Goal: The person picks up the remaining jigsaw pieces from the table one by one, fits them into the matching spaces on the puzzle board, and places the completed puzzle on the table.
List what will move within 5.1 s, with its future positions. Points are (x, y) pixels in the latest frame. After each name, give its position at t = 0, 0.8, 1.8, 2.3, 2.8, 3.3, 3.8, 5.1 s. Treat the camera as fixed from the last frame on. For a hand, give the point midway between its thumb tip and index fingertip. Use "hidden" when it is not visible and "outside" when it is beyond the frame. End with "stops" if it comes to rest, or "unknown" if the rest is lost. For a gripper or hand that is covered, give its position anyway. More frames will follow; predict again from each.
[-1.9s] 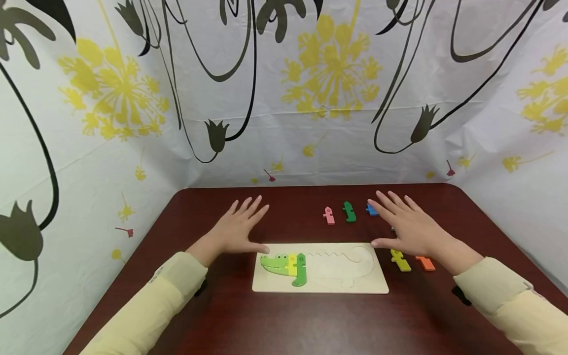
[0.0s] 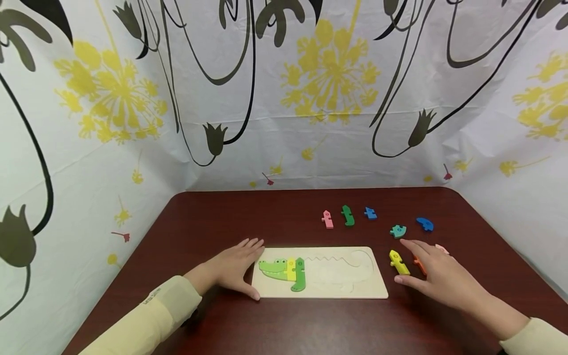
yellow jigsaw piece: (399, 262) (399, 262) (399, 262) (399, 262) (399, 264) (399, 263) (398, 256) (365, 255)
right hand: (403, 260) (407, 271) (407, 272) (406, 273) (406, 273) (406, 272) (405, 265) (371, 265)

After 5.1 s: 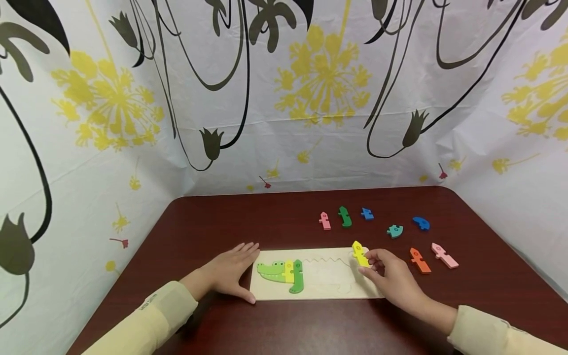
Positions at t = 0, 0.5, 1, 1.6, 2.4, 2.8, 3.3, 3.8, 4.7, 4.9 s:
yellow jigsaw piece: (360, 254) (339, 258) (327, 261) (319, 264) (310, 266) (309, 267) stops
right hand: (367, 265) (345, 269) (333, 271) (325, 274) (317, 277) stops

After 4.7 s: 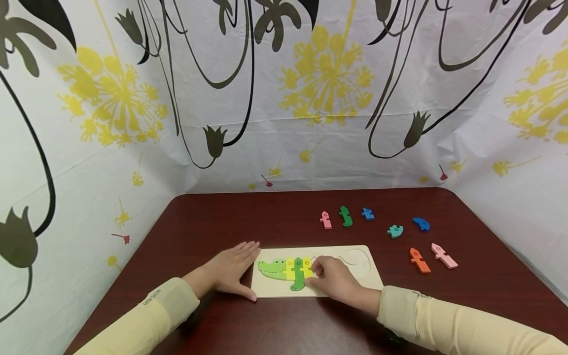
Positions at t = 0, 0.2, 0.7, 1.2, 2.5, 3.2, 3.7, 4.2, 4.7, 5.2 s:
right hand: (314, 277) (315, 275) (319, 269) (333, 260) (388, 253) (416, 256) (431, 261) (432, 267) stops

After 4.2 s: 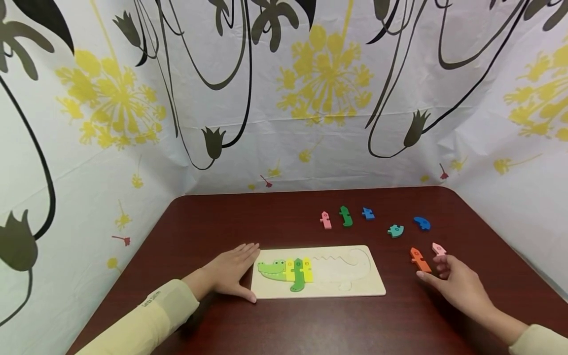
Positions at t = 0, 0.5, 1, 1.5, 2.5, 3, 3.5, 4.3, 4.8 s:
orange jigsaw piece: (420, 260) (420, 260) (420, 260) (420, 260) (420, 260) (420, 260) (420, 260) (411, 253) (400, 249)
right hand: (432, 268) (430, 270) (429, 270) (427, 269) (426, 268) (426, 269) (426, 269) (417, 261) (405, 256)

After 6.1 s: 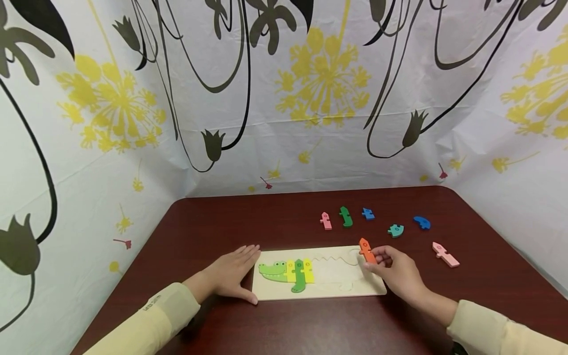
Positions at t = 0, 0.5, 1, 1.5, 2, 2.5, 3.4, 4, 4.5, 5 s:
orange jigsaw piece: (367, 251) (356, 254) (343, 255) (331, 259) (324, 260) (321, 262) (317, 266) stops
right hand: (373, 259) (361, 262) (348, 265) (337, 267) (329, 269) unknown

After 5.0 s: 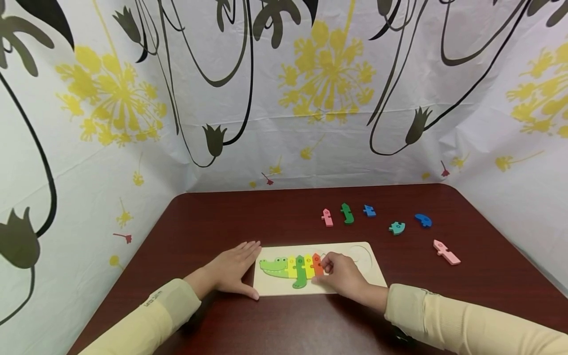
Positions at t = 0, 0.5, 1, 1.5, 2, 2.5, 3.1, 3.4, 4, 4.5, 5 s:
right hand: (322, 275) (323, 275) (325, 274) (331, 264) (345, 253) (363, 242) (389, 232) (402, 231) (430, 232) (443, 235) (450, 242)

